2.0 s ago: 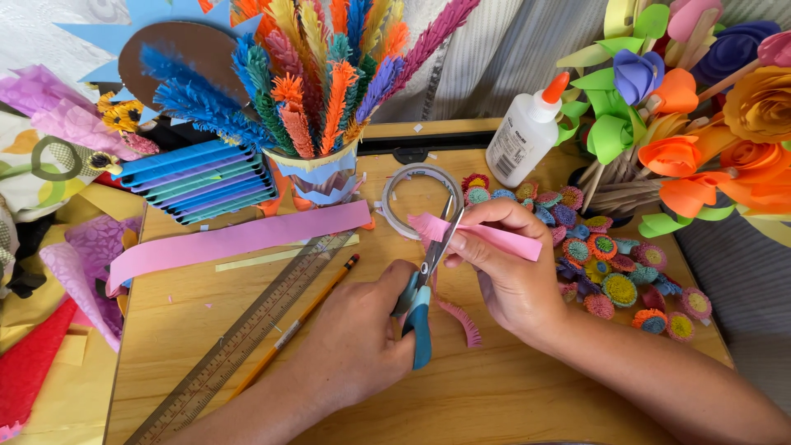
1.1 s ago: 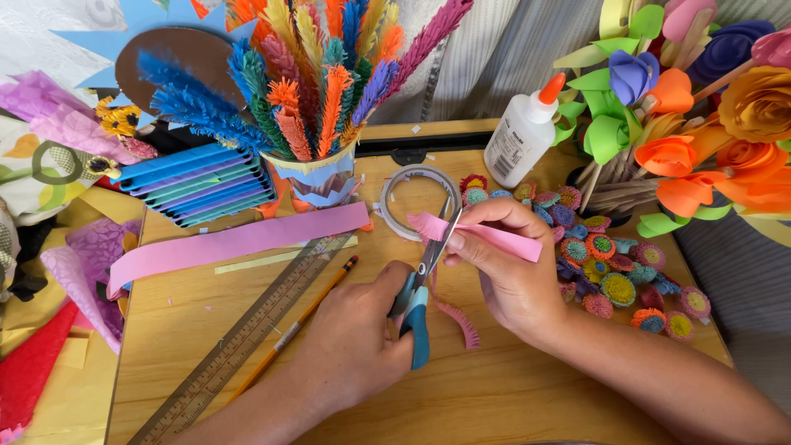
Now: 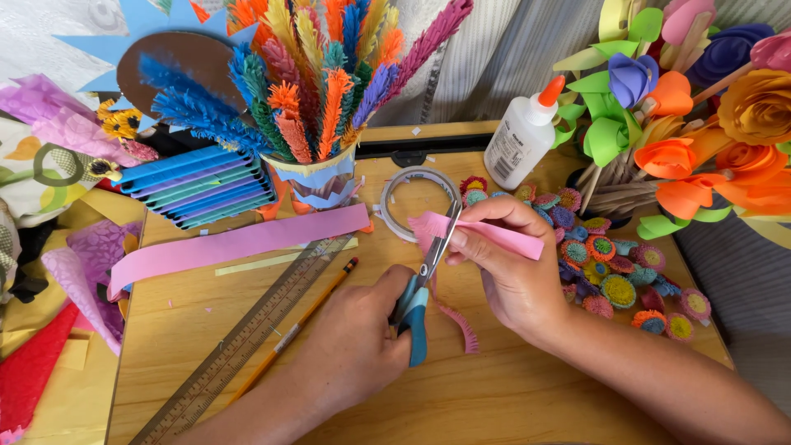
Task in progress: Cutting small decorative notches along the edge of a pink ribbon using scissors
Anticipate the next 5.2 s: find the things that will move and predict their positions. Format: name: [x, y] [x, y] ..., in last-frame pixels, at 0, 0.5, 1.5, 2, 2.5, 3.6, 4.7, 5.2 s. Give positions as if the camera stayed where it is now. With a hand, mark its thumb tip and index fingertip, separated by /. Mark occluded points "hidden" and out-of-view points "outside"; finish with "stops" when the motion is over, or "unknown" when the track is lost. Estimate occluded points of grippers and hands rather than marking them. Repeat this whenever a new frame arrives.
teal-handled scissors: [421, 278] [421, 278] [422, 282] [423, 282] [423, 281] [423, 281] [368, 250] [417, 278]
short pink ribbon strip: [482, 235] [482, 236] [480, 238] [481, 238] [481, 238] [480, 239] [494, 222] [497, 236]
fringed pink ribbon piece: [445, 308] [443, 312] [440, 321] [439, 321] [439, 323] [437, 329] [428, 302] [428, 302]
left hand: [401, 332]/[410, 312] [403, 329]/[412, 304] [414, 334]/[408, 312] [419, 336]/[406, 317] [417, 335]/[412, 316] [413, 336]/[408, 312] [375, 294]/[361, 259] [395, 334]/[402, 308]
right hand: [454, 239]/[465, 221] [455, 239]/[466, 224] [452, 247]/[465, 231] [452, 246]/[464, 229] [453, 245]/[463, 228] [451, 247]/[462, 229] [456, 222]/[464, 208] [454, 245]/[465, 224]

